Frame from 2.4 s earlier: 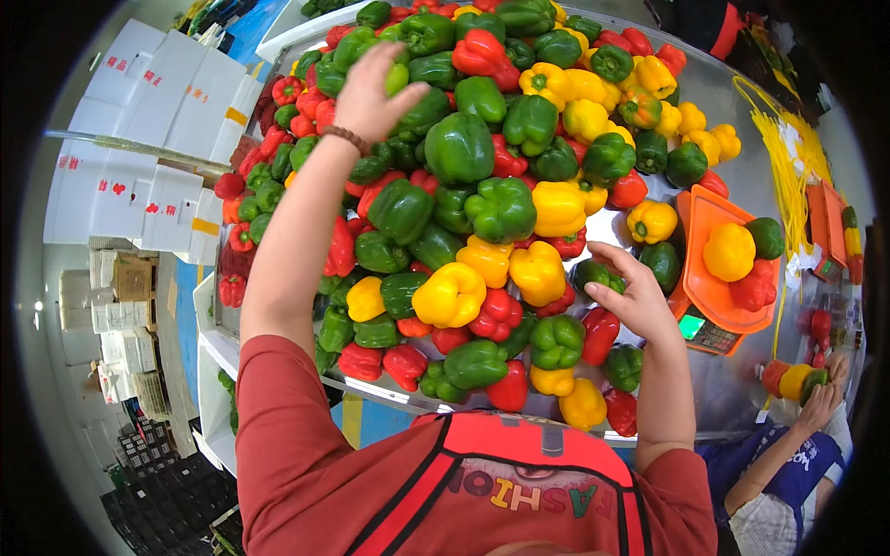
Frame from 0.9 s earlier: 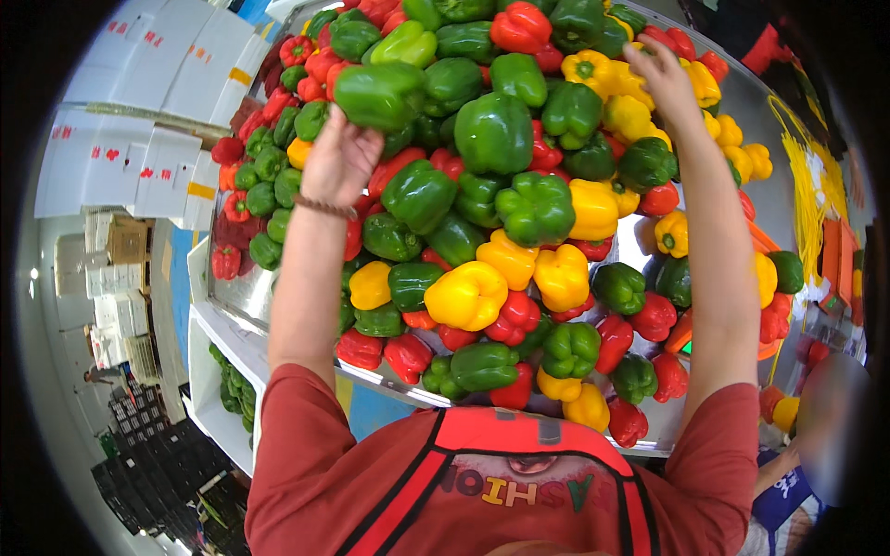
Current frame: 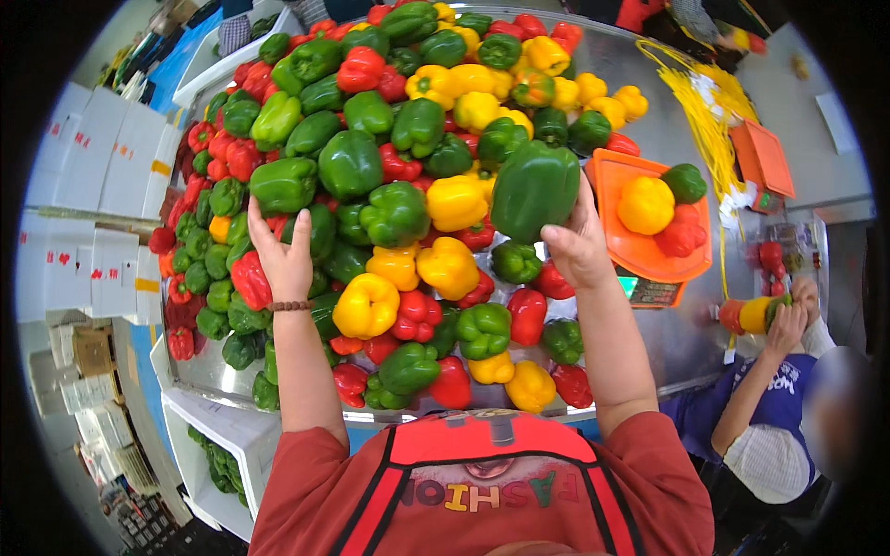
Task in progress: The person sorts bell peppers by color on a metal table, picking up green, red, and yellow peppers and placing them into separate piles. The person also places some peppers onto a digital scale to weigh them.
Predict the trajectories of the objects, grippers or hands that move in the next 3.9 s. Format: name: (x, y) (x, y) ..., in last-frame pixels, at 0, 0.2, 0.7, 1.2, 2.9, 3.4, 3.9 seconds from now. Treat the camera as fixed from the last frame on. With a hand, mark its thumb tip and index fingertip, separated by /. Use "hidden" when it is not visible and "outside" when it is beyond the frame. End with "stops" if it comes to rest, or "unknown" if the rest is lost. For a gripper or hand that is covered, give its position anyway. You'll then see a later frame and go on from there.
dark green bell pepper: (535, 189) (553, 239) (489, 311) (523, 305) (747, 158) (759, 209) (665, 347)
left hand: (300, 213)/(255, 197) (356, 242)/(300, 208) (448, 273)/(505, 280) (498, 335)/(516, 279) (408, 287)/(393, 256) (410, 287)/(400, 265) (406, 284)/(398, 263)
right hand: (546, 232)/(553, 155) (552, 281)/(575, 198) (544, 313)/(525, 258) (539, 321)/(557, 258) (743, 157)/(765, 153) (756, 218)/(778, 215) (663, 341)/(693, 333)

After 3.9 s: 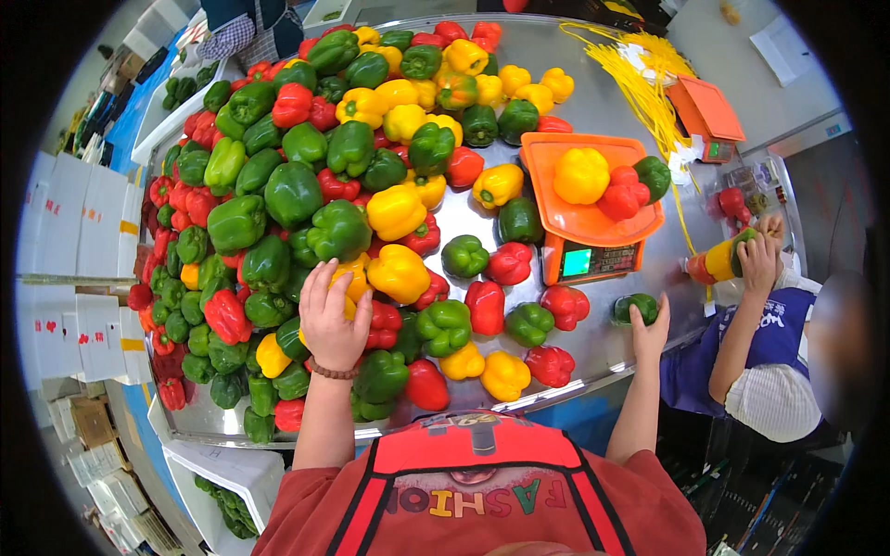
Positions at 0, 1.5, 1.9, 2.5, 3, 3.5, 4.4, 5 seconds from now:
dark green bell pepper: (636, 310) (648, 311) (648, 311) (635, 306) (597, 309) stops
orange digital scale: (591, 206) (615, 200) stops
left hand: (361, 294)/(349, 275) (362, 293)/(351, 279) (362, 291)/(350, 278) (362, 287)/(349, 295) (320, 318)/(288, 294) (318, 352)/(275, 329) (259, 306)/(218, 295) (280, 239)/(215, 227)
right hand: (634, 306)/(664, 292) (596, 232)/(604, 228) (609, 276)/(615, 269) (620, 311)/(653, 293) (587, 325)/(619, 293) (532, 330)/(539, 296) (450, 345)/(449, 304) (420, 307)/(423, 256)

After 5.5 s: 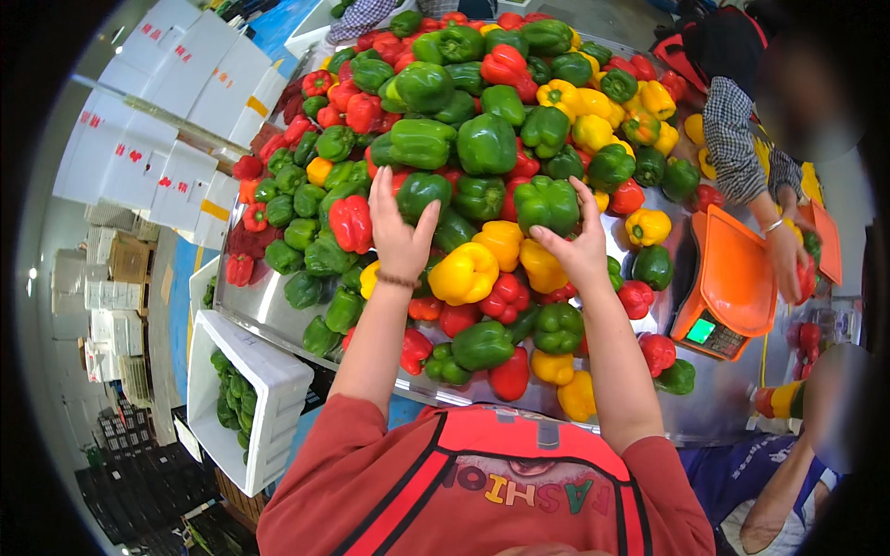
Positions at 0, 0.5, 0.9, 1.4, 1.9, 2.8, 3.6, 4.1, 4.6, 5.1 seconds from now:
lobed green bell pepper: (547, 206) (562, 298) (740, 279) (753, 277) stops
left hand: (437, 208)/(390, 170) (548, 332)/(556, 261) (521, 285)/(520, 244) (520, 283)/(517, 261) (515, 268)/(509, 249) (512, 257)/(505, 240) (522, 258)/(510, 248) (522, 259)/(512, 249) (508, 313)/(494, 281) (504, 345)/(498, 324)
right hand: (531, 232)/(567, 182) (548, 338)/(581, 264) (719, 279)/(754, 274) (649, 308)/(662, 291) (663, 396)/(676, 389) (646, 397)/(658, 390) (625, 404)/(633, 397) (628, 400)/(642, 392) (634, 366)/(653, 325) (644, 363)/(669, 326)

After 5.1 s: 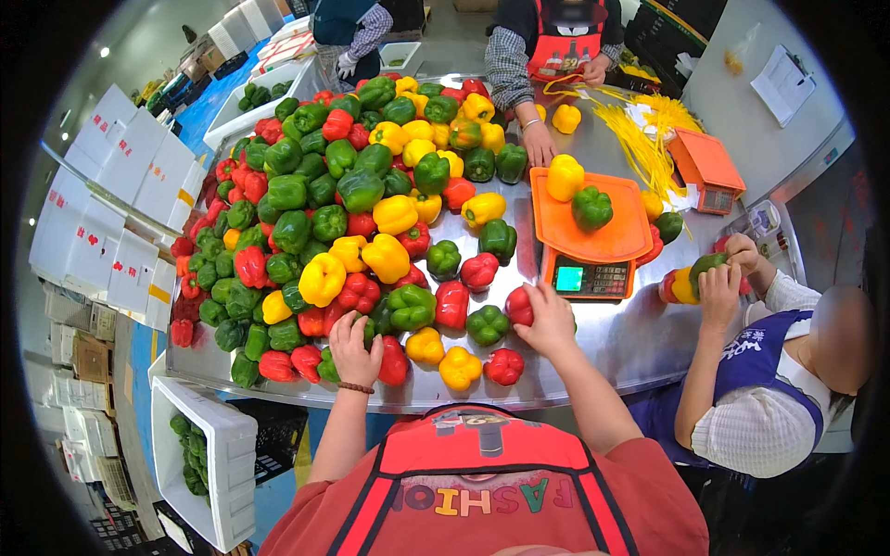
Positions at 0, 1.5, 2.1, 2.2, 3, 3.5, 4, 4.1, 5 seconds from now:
red bell pepper: (521, 306) (562, 211) stops
red bell pepper: (503, 367) (503, 367) (518, 336) (510, 297) (452, 235) stops
right hand: (520, 325)/(528, 282) (518, 335)/(539, 302) (514, 355)/(528, 308) (507, 319)/(524, 271) (434, 223)/(428, 193) (427, 219)/(426, 189) (435, 222)/(443, 195) (434, 226)/(443, 194) (437, 224)/(450, 191)

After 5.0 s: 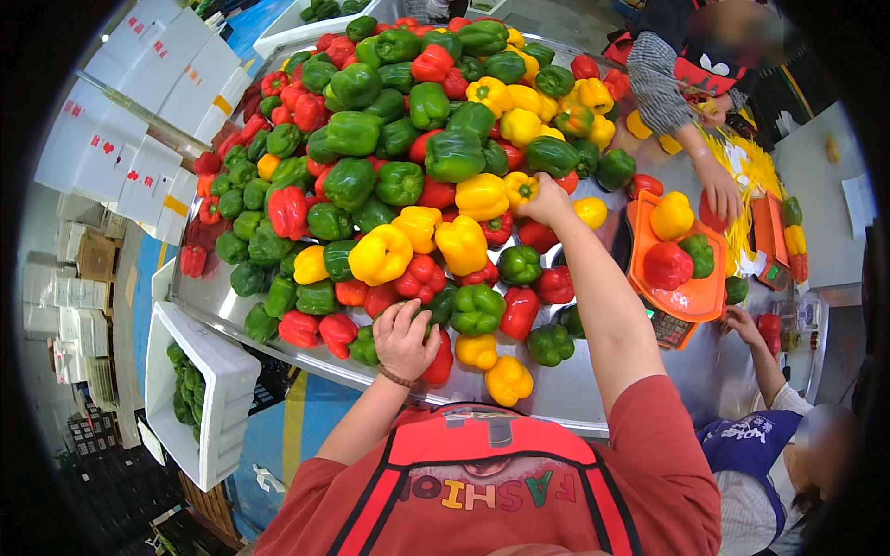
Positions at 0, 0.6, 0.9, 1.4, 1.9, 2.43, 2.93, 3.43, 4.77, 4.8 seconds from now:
yellow bell pepper: (520, 190) (491, 325) (509, 340) (585, 345) (586, 366) (574, 367) (538, 375) (598, 330) (565, 333) (563, 334)
left hand: (434, 327)/(428, 314) (478, 366)/(450, 299) (507, 377)/(488, 305) (545, 385)/(554, 324) (518, 370)/(518, 318) (528, 374)/(531, 333) (524, 403)/(535, 339) (511, 359)/(506, 302) (439, 293)/(431, 269) (439, 294)/(431, 270)
right hand: (517, 210)/(539, 175) (535, 309)/(498, 298) (532, 356)/(534, 315) (623, 346)/(625, 334) (568, 374)/(598, 346) (552, 386)/(594, 349) (530, 399)/(548, 336) (574, 348)/(617, 307) (545, 352)/(580, 310) (544, 353)/(579, 310)

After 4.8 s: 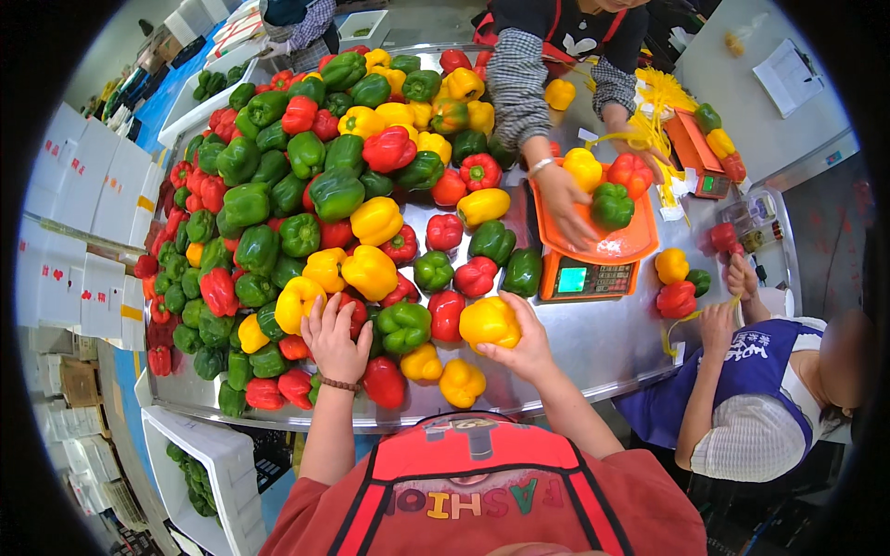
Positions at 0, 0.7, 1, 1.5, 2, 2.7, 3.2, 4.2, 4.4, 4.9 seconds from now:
yellow bell pepper: (489, 324) (599, 229) (630, 193) stops
small dark green bell pepper: (492, 242) (492, 242) (492, 242) (487, 242) (481, 250) (591, 186) stops
red bell pepper with green stem: (480, 172) (480, 172) (480, 172) (480, 172) (480, 172) (480, 172) (474, 171) (427, 335) (465, 351) (585, 261)
right hand: (480, 347)/(502, 296) (585, 239)/(620, 211) (624, 187)/(649, 168) (482, 245)/(502, 219) (471, 252)/(492, 230) (580, 194)/(607, 166) (475, 188)/(477, 155) (444, 369)/(449, 304) (462, 376)/(462, 310) (572, 271)/(606, 237)

